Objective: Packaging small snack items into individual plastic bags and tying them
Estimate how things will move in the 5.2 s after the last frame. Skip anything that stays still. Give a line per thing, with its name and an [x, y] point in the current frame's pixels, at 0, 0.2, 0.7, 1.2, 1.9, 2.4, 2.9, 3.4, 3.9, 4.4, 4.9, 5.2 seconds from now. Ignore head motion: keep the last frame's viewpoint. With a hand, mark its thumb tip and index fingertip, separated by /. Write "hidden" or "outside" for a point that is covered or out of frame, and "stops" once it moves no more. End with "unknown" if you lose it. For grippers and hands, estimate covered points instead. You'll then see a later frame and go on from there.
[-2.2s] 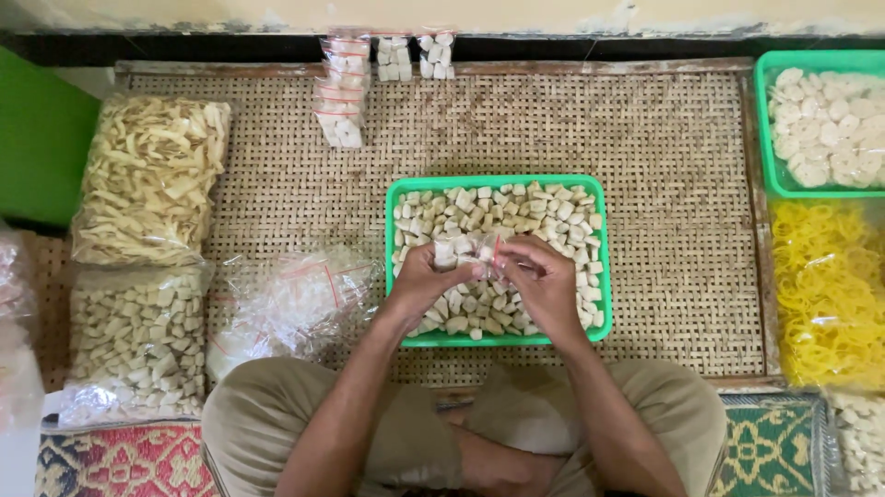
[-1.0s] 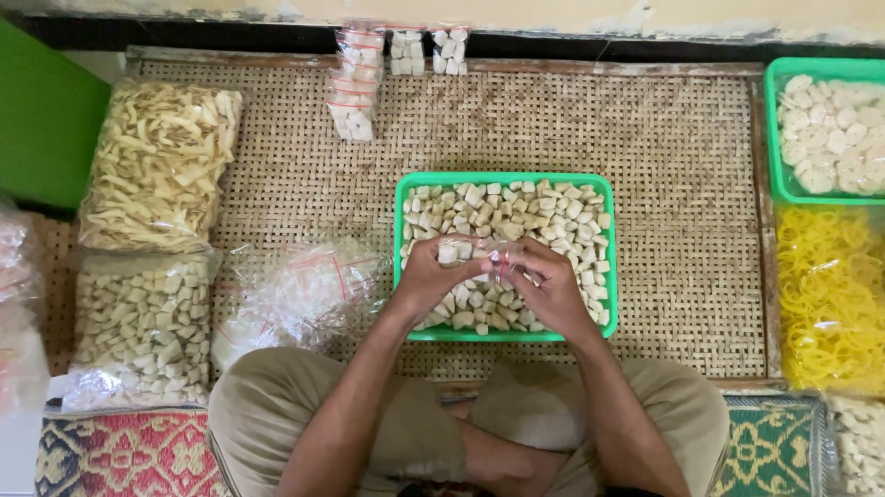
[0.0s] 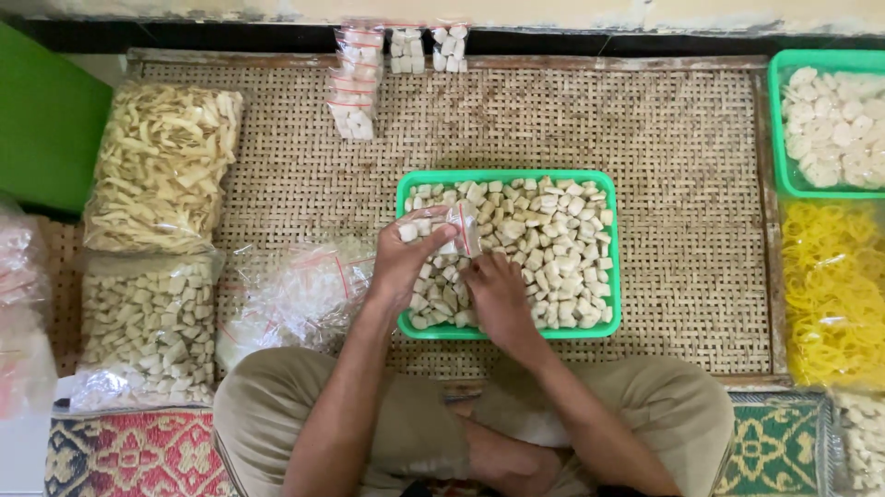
small clear zip bag: [442, 229] [442, 228] [438, 226] [444, 232] [465, 245] [465, 245] [467, 253] [478, 273] [472, 279] stops
pale snack piece: hidden hidden hidden hidden [501, 244] [483, 234] [482, 242] hidden hidden hidden hidden hidden
left hand: [454, 233]/[440, 209] [453, 231]/[440, 205] [449, 225]/[435, 200] [456, 235]/[443, 209] [480, 246]/[468, 221] [486, 250]/[478, 230] [487, 258]/[481, 231] [481, 246]/[494, 243] [482, 243]/[494, 252] [478, 244]/[489, 251] [484, 275]/[487, 251] [485, 264]/[493, 247]
right hand: [467, 286]/[463, 280] [468, 290]/[457, 276] [454, 284]/[459, 274] [451, 288]/[458, 288] [509, 246]/[504, 239] [502, 254]/[492, 233] [496, 255]/[492, 241] [502, 255]/[493, 242] [489, 269]/[494, 265] [487, 277]/[479, 256] [491, 273]/[480, 261] [487, 276]/[477, 270]

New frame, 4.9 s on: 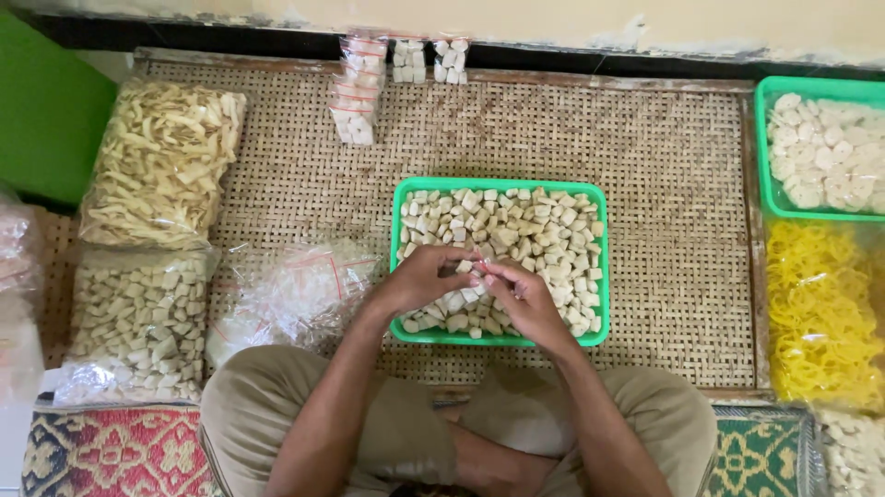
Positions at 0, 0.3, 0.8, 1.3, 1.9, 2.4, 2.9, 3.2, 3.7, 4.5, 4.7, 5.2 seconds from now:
small clear zip bag: [467, 280] [464, 282] [438, 244] [436, 248] [448, 255] [434, 241] [430, 241] [441, 245] [453, 257] [481, 276] [479, 268] [494, 266]
pale snack piece: hidden hidden hidden hidden [513, 246] [492, 255] hidden hidden hidden hidden hidden hidden
pale snack piece: hidden hidden hidden hidden hidden hidden hidden hidden [516, 250] [530, 247] [533, 243] [516, 253]
left hand: [477, 281]/[481, 258] [479, 270]/[487, 254] [421, 218]/[439, 222] [396, 216]/[428, 215] [423, 225]/[446, 218] [393, 210]/[427, 212] [401, 213]/[422, 220] [417, 214]/[433, 214] [440, 229]/[452, 224] [477, 256]/[487, 251] [459, 236]/[479, 224] [502, 276]/[506, 238]
right hand: [484, 279]/[474, 267] [481, 282]/[471, 276] [524, 251]/[520, 244] [476, 286]/[477, 279] [519, 258]/[511, 237] [500, 265]/[496, 244] [463, 297]/[462, 286] [461, 302]/[457, 289] [521, 265]/[522, 242] [536, 259]/[532, 242] [538, 250]/[535, 237] [525, 257]/[525, 242]

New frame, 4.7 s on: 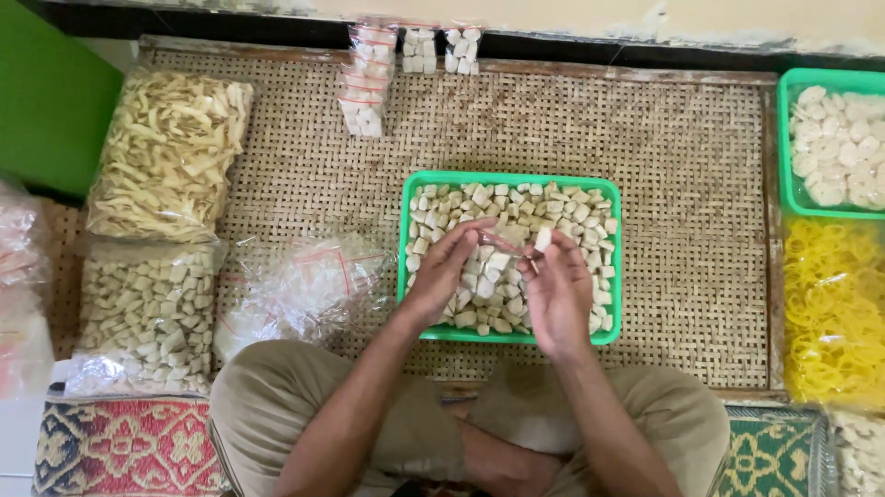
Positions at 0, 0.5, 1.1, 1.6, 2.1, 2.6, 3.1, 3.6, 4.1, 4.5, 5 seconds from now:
small clear zip bag: [488, 264] [506, 256] [516, 284] [508, 329] [506, 373] [560, 324] [554, 318] [557, 317] [541, 316] [517, 349] [503, 367]
pale snack piece: [543, 239] [527, 248] [514, 278] [506, 296] hidden hidden hidden hidden hidden hidden hidden
left hand: [468, 231]/[488, 219] [511, 272]/[515, 233] [517, 304]/[527, 258] [520, 326]/[532, 268] [509, 313]/[506, 295] [495, 257]/[503, 272] [498, 273]/[504, 268] [499, 262]/[500, 258] [497, 264]/[496, 258] [496, 273]/[495, 247] [488, 269]/[491, 261]
right hand: [549, 246]/[545, 233] [536, 253]/[535, 238] [516, 287]/[515, 284] [518, 298]/[506, 290] [499, 303]/[487, 283] [501, 291]/[493, 268] [501, 277]/[508, 266] [508, 274]/[506, 264] [512, 269]/[511, 260] [521, 264]/[533, 231] [497, 274]/[498, 265]

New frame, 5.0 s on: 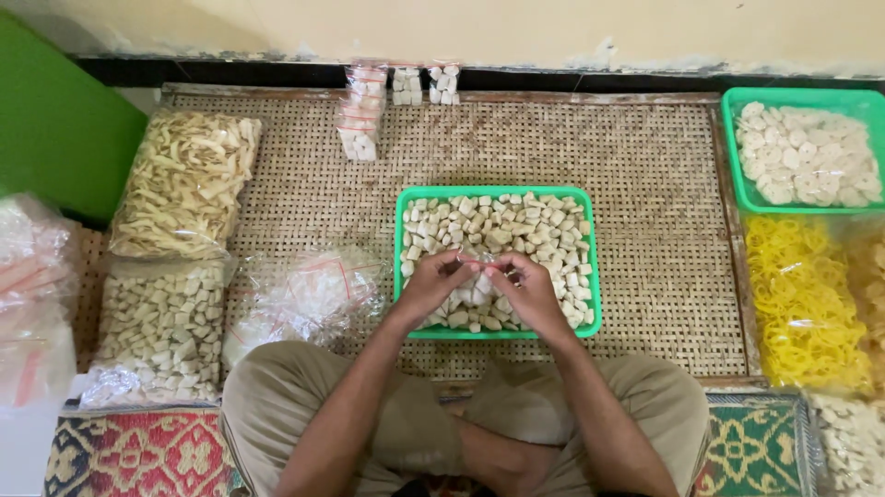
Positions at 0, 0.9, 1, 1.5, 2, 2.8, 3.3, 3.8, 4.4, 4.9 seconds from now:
small clear zip bag: [476, 282] [315, 148] [313, 146] [297, 129] [311, 137] [356, 223] stops
small clear zip bag: hidden hidden hidden hidden hidden hidden hidden hidden [350, 295] [405, 304]
left hand: [478, 267]/[480, 261] [367, 182]/[363, 182] [365, 178]/[359, 176] [350, 161]/[348, 157] [353, 167]/[342, 160] [435, 339]/[430, 332] [388, 316]/[357, 291] [365, 328]/[356, 269] [366, 320]/[345, 257] [431, 330]/[396, 255]
right hand: [486, 273]/[487, 265] [369, 164]/[367, 160] [368, 159]/[366, 157] [368, 144]/[373, 140] [388, 164]/[387, 147] [481, 336]/[481, 336] [481, 342]/[480, 339] [481, 338]/[480, 334] [484, 333]/[482, 331] [493, 316]/[488, 313]

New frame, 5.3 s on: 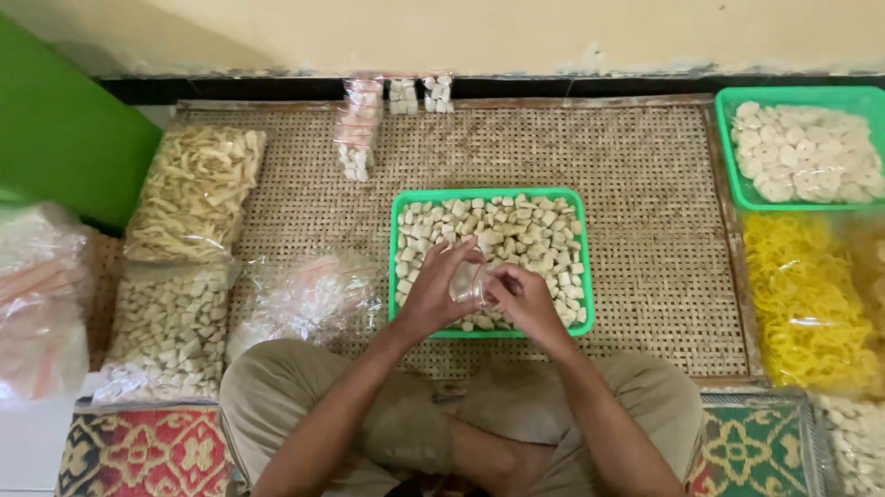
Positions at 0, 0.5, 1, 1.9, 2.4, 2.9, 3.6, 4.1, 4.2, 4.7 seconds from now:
small clear zip bag: [469, 283] [470, 260] [434, 234] [477, 267] [492, 278] [469, 288] [483, 286] [446, 247] [446, 247] [435, 240]
pale snack piece: hidden hidden hidden [500, 261] hidden hidden [473, 296] [435, 261] [435, 260] [428, 258]
left hand: [489, 311]/[477, 239] [488, 283]/[477, 243] [461, 239]/[427, 218] [488, 293]/[477, 254] [504, 291]/[489, 273] [480, 315]/[450, 234] [463, 284]/[470, 279] [423, 248]/[433, 252] [421, 245]/[434, 250] [415, 240]/[424, 248]
right hand: [486, 278]/[482, 277] [486, 255]/[487, 248] [474, 304]/[471, 296] [508, 262]/[506, 263] [493, 281]/[484, 282] [496, 291]/[482, 291] [490, 301]/[490, 306] [517, 270]/[512, 260] [503, 277]/[500, 272] [478, 300]/[469, 290]

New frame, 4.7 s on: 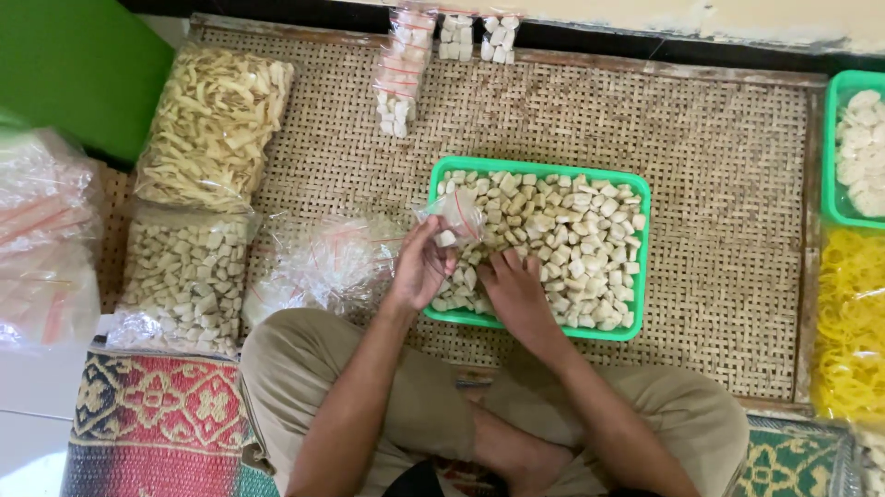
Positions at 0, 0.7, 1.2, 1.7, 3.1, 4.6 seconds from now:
small clear zip bag: [454, 220] [476, 233] [493, 249] [487, 252] [469, 230] [460, 226]
pale snack piece: [445, 239] [463, 247] hidden hidden hidden hidden
pale snack piece: hidden [539, 237] [510, 244] [481, 245] [454, 246] hidden
left hand: [432, 219]/[441, 227] [452, 230]/[458, 233] [482, 248]/[484, 245] [488, 256]/[497, 248] [440, 221]/[454, 225] [430, 218]/[445, 224]
right hand: [495, 286]/[486, 275] [554, 237]/[551, 228] [522, 249]/[519, 237] [503, 257]/[498, 251] [539, 241]/[539, 226] [486, 276]/[479, 264]

